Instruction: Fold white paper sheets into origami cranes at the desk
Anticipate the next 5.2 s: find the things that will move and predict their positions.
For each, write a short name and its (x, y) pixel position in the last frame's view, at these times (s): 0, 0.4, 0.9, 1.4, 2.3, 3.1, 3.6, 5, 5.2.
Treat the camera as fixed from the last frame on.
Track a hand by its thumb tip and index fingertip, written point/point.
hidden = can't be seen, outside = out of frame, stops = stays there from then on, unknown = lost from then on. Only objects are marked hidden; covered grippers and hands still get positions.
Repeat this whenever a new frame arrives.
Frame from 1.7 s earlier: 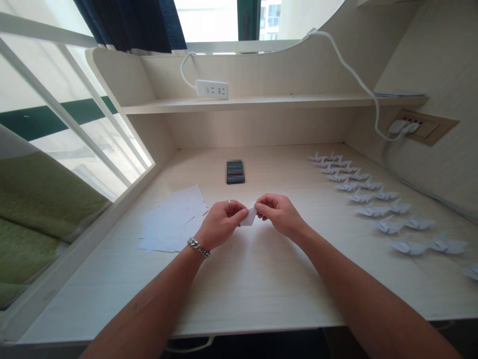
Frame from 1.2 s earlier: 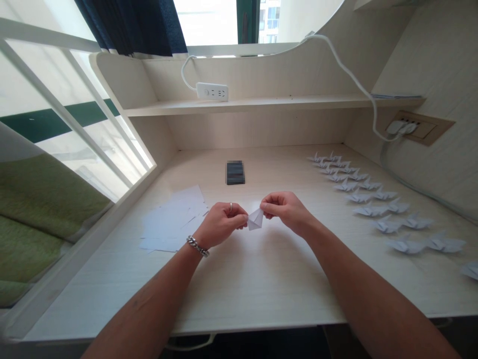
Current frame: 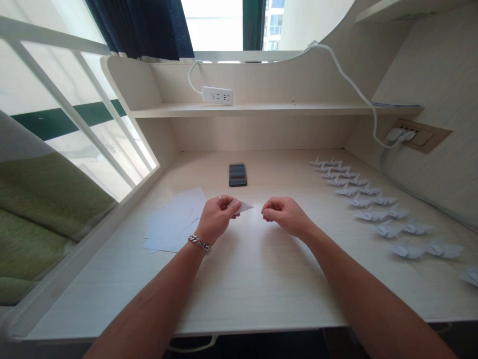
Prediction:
partly folded white origami paper: (245, 206) (256, 213) (256, 213) (255, 209) stops
left hand: (244, 203)/(240, 207) (256, 213)/(251, 218) (257, 216)/(252, 223) (256, 217)/(253, 211) (253, 208)/(253, 212) (251, 203)/(250, 209) stops
right hand: (263, 212)/(262, 215) (260, 201)/(261, 207) (257, 203)/(257, 209) (257, 205)/(254, 208) (254, 212)/(256, 205) (255, 206)/(254, 206) (259, 202)/(255, 207) stops

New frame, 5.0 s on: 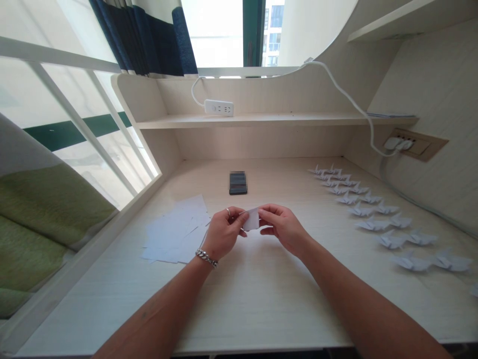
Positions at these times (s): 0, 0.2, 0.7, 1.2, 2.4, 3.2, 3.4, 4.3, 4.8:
left hand: (251, 214)/(249, 219) (251, 213)/(249, 217) (252, 214)/(250, 218) (252, 215)/(251, 218) (247, 209)/(238, 209) (252, 215)/(248, 216) (252, 216)/(249, 216) (254, 217)/(252, 214) (254, 217)/(256, 218)

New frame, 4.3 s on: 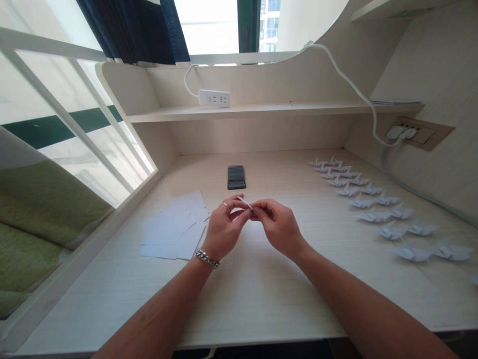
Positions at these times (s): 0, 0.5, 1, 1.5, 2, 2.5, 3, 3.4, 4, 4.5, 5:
left hand: (252, 211)/(250, 209) (253, 212)/(254, 213) (255, 214)/(256, 215) (250, 213)/(252, 216) (249, 212)/(250, 213) (238, 204)/(240, 208) (242, 208)/(245, 210) (245, 210)/(247, 213) (241, 205)/(241, 202) (250, 216)/(249, 213) (248, 214)/(248, 216)
right hand: (254, 208)/(249, 208) (254, 210)/(250, 209) (254, 212)/(256, 208) (252, 212)/(259, 207) (252, 212)/(259, 211) (258, 214)/(253, 207) (253, 214)/(255, 200) (255, 212)/(256, 206) (256, 205)/(249, 211) (252, 212)/(252, 208) (253, 212)/(255, 207)

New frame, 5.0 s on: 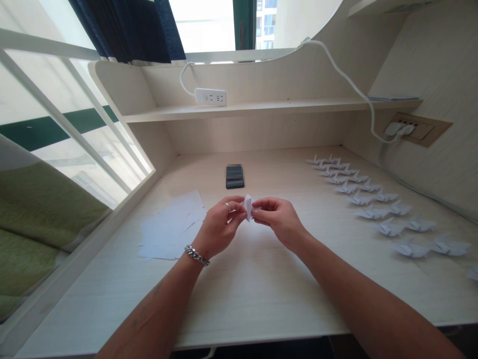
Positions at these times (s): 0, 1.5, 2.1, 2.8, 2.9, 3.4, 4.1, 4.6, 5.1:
partly folded white origami paper: (248, 207) (246, 207) (246, 205) (245, 210) (243, 210) (242, 215) stops
left hand: (246, 214)/(246, 216) (246, 210)/(244, 198) (250, 215)/(245, 193) (245, 209)/(245, 203) (244, 211)/(245, 206) (241, 218)/(246, 211) stops
right hand: (251, 212)/(253, 207) (251, 211)/(248, 208) (250, 212)/(250, 207) (245, 218)/(246, 208) (245, 216)/(244, 210) (249, 217)/(246, 220) (254, 214)/(252, 215) (250, 218)/(250, 224) (250, 210)/(250, 208)

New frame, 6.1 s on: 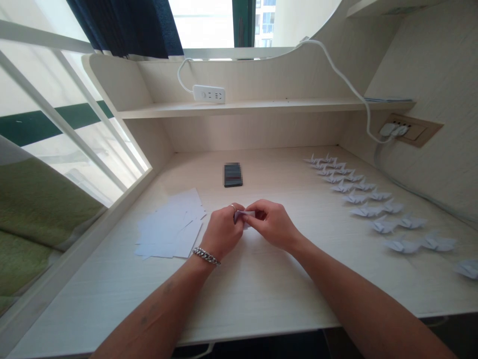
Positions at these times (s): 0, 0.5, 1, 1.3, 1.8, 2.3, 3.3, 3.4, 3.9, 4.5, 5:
left hand: (240, 218)/(246, 214) (237, 216)/(243, 214) (234, 215)/(241, 209) (235, 216)/(240, 207) (242, 217)/(246, 205) (238, 209)/(238, 203) (243, 208)/(244, 204) (242, 208)/(245, 204) (245, 210)/(245, 200) (246, 211)/(246, 205) (243, 222)/(245, 225)
right hand: (244, 217)/(244, 215) (252, 215)/(246, 217) (254, 208)/(245, 208) (252, 204)/(242, 206) (245, 207)/(238, 201) (240, 210)/(238, 204) stops

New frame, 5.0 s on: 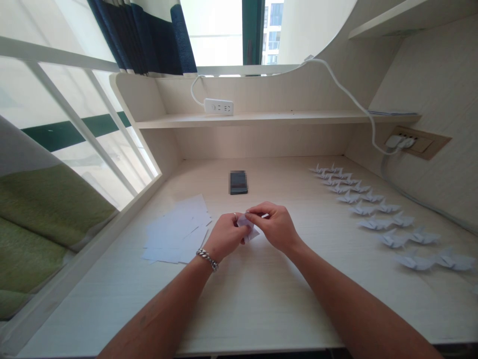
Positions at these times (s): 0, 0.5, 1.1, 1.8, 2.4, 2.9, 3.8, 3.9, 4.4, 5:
partly folded white origami paper: (246, 225) (245, 221) (246, 219) (253, 212) (254, 214) (253, 217) (251, 216) (251, 216) (250, 219) (253, 231)
left hand: (249, 229)/(250, 233) (250, 217)/(250, 211) (245, 222)/(250, 212) (249, 211)/(249, 207) (247, 214)/(250, 208) (252, 213)/(251, 211) (251, 213)/(249, 214) (251, 213)/(249, 214) (251, 214)/(250, 214) (256, 225)/(254, 228)
right hand: (248, 215)/(246, 214) (249, 214)/(248, 208) (250, 216)/(249, 210) (252, 206)/(253, 210) (253, 206)/(251, 209) (250, 212)/(251, 216) (250, 209)/(245, 212) (250, 209)/(244, 213) (249, 211)/(244, 212) (252, 218)/(248, 214)

